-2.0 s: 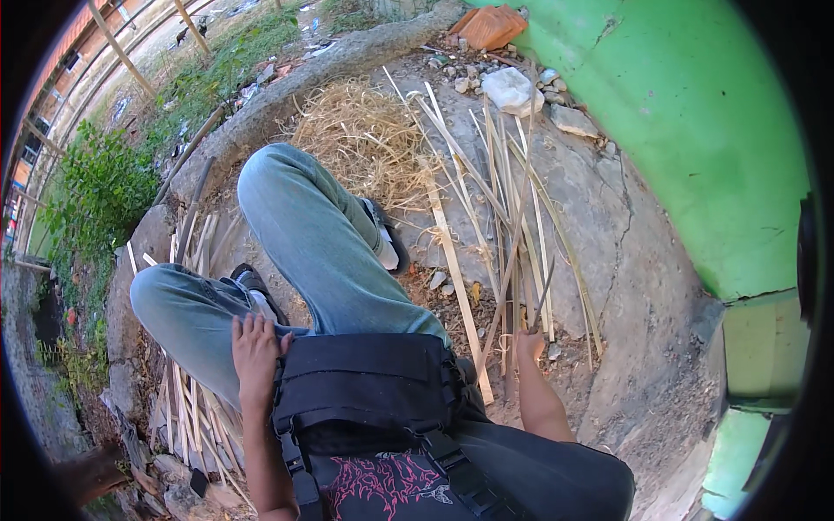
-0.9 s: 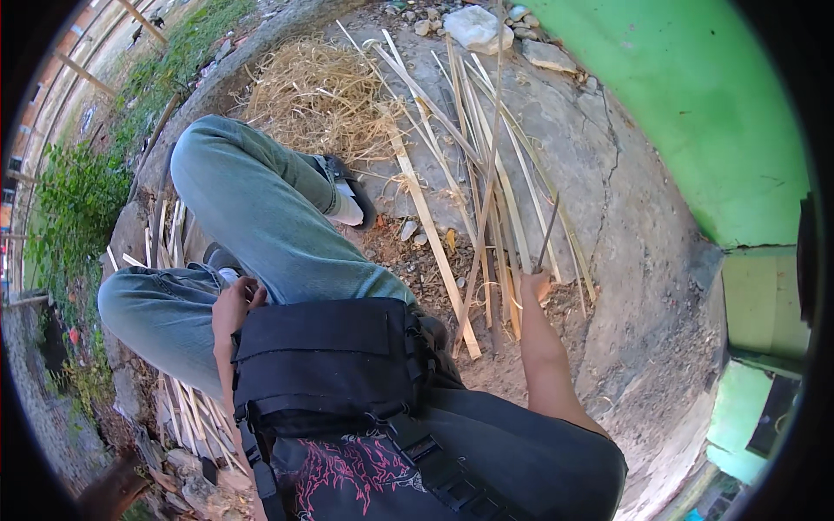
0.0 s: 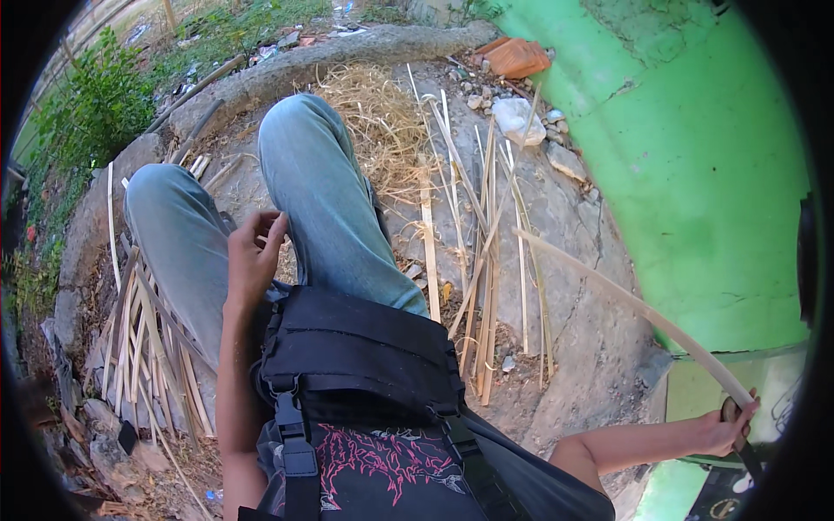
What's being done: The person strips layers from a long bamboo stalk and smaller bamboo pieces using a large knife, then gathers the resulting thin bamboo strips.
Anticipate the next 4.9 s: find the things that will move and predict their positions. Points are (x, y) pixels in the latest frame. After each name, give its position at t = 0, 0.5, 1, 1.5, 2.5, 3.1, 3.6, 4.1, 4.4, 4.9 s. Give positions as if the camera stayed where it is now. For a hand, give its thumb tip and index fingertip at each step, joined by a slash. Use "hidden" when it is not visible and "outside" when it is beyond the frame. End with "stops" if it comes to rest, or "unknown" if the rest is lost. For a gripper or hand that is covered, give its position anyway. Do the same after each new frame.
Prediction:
large knife: (747, 453) (735, 431) (717, 328) (682, 392) (405, 1) (228, 205) (239, 251) (252, 236) (237, 266) (241, 238)
long flat bamboo strip: (645, 310) (599, 165) (428, 144) (636, 86) (202, 279) (246, 233) (262, 239) stops
left hand: (281, 217)/(281, 216) (407, 204)/(401, 180) (384, 211)/(392, 239) (440, 197)/(443, 141) (191, 363)/(187, 361) (230, 272)/(247, 281) (243, 261)/(262, 269) (249, 258)/(264, 275) stops
right hand: (755, 403)/(752, 400) (754, 402)/(754, 393) (738, 330)/(737, 320) (694, 392)/(698, 388) (402, 95)/(425, 111) (282, 222)/(310, 237) (287, 258)/(322, 258) (283, 256)/(316, 251) (283, 243)/(315, 245) (282, 242)/(315, 242)

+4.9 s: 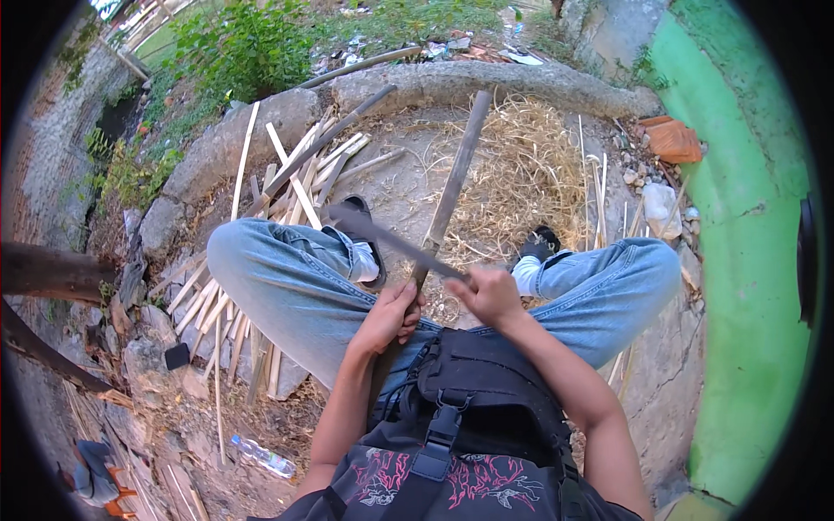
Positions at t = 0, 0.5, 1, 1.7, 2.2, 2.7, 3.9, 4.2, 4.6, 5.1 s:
large knife: (407, 249) (430, 223) (395, 288) (479, 190) (388, 288) (550, 181) (491, 201) (543, 184) (388, 266) (545, 181)
long flat bamboo strip: (427, 254) (424, 260) (430, 271) (425, 262) (422, 270) (418, 275) (416, 287) (419, 266) (414, 279) (419, 272)
left hand: (413, 279)/(421, 300) (407, 280)/(416, 305) (405, 295)/(406, 321) (412, 299)/(417, 318) (400, 292)/(401, 322) (403, 294)/(401, 322) (400, 295)/(404, 322) (406, 293)/(410, 314) (415, 300)/(418, 310) (414, 304)/(411, 319)
right hand: (452, 272)/(478, 280) (464, 260)/(480, 274) (454, 302)/(478, 295) (506, 226)/(516, 256) (445, 305)/(473, 297) (546, 194)/(542, 218) (495, 219)/(504, 241) (553, 201)/(533, 233) (442, 286)/(469, 294) (533, 185)/(533, 221)

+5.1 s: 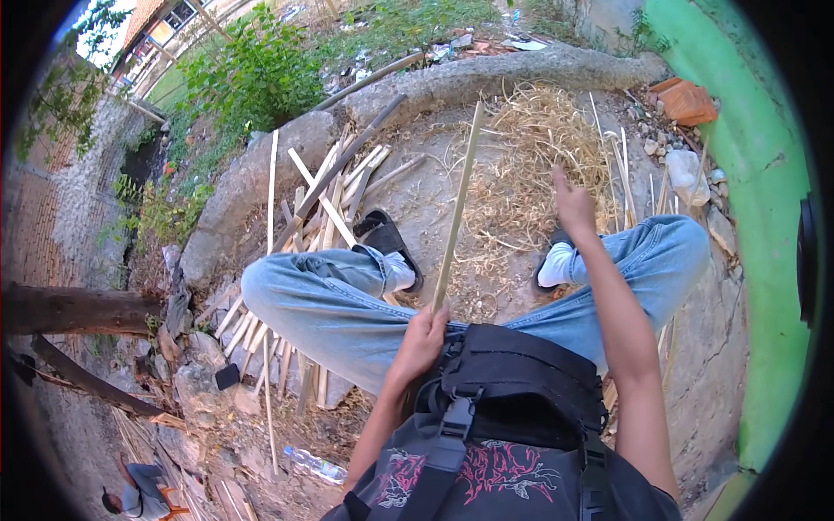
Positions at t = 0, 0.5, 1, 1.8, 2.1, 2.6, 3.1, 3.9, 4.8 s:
large knife: (555, 167) (421, 266) (569, 184) (567, 177) (454, 227) (438, 222) (447, 198) (507, 170) (434, 243)
left hand: (442, 305)/(441, 320) (445, 304)/(454, 313) (445, 304)/(442, 315) (446, 307)/(441, 318) (434, 297)/(442, 321) (423, 286)/(429, 313) (422, 286)/(426, 313) (424, 293)/(426, 321) (419, 288)/(424, 315)
right hand: (543, 173)/(551, 208) (475, 289)/(493, 286) (559, 191)/(563, 198) (559, 191)/(564, 194) (504, 260)/(512, 260) (502, 240)/(509, 238) (499, 241)/(504, 241) (529, 193)/(534, 193) (496, 258)/(501, 253)

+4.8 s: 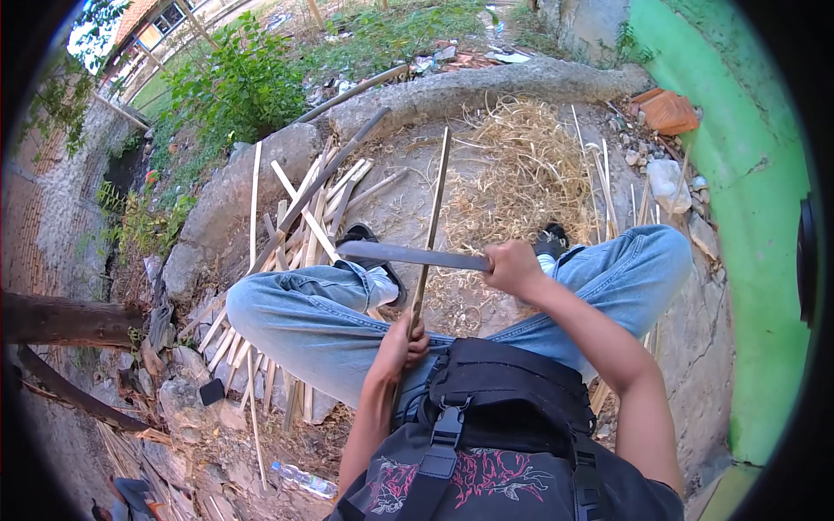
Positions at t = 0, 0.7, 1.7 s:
large knife: (420, 257) (445, 232) (513, 227)
right hand: (482, 271)/(486, 266) (476, 254)/(478, 252) (501, 231)/(509, 238)

